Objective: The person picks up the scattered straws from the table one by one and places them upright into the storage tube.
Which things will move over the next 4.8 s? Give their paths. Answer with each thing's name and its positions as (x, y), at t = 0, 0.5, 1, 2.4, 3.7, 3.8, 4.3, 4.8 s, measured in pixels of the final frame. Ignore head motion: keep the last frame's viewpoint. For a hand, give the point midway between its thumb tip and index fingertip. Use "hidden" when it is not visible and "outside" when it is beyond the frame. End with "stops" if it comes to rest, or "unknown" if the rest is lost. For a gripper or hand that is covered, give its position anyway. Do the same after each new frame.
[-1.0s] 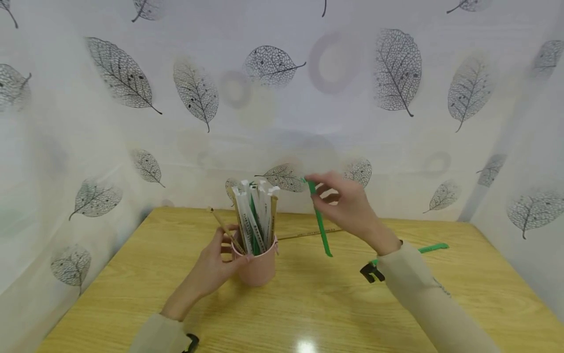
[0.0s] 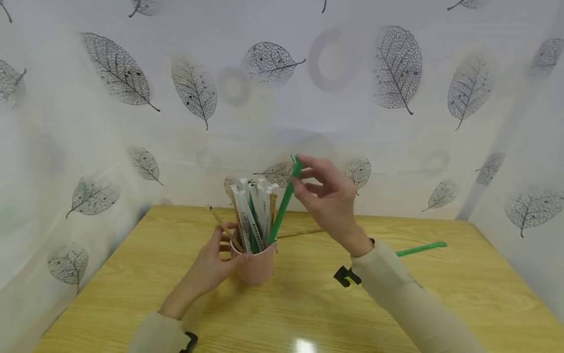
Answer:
green wrapped straw: (285, 201) (279, 207) (274, 220) (267, 237) stops
green wrapped straw: (409, 252) (409, 252) (409, 252) (409, 252) (413, 262) (413, 262) (415, 261) (386, 251)
right hand: (295, 172) (287, 178) (276, 199) (272, 220) (379, 270) (378, 270) (378, 264) (363, 240)

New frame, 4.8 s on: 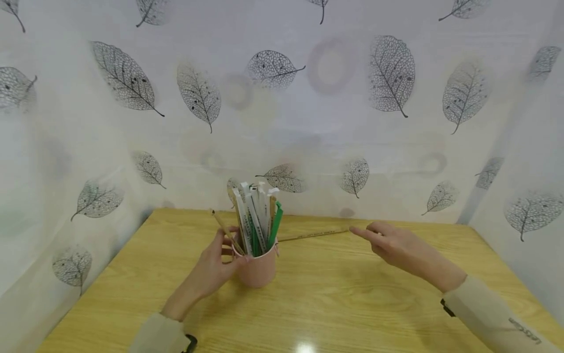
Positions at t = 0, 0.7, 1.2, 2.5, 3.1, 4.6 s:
green wrapped straw: (383, 245) (330, 225) (298, 207) (270, 231) (267, 235) (267, 236)
right hand: (362, 236) (333, 198) (313, 174) (267, 215) (265, 225) (280, 241)

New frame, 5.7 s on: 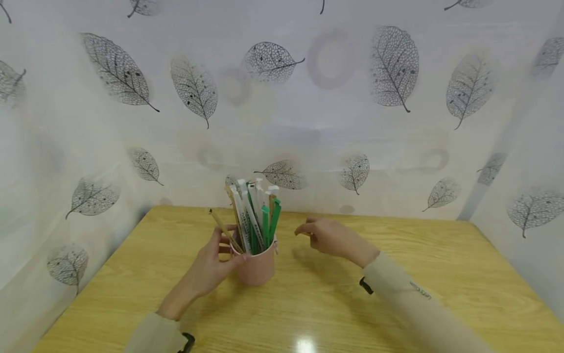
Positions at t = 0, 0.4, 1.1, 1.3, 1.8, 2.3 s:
brown paper-wrapped straw: (320, 232) (324, 232) (292, 209) (284, 201) (274, 219) (269, 231)
right hand: (304, 237) (307, 209) (305, 177) (303, 172) (281, 192) (271, 210)

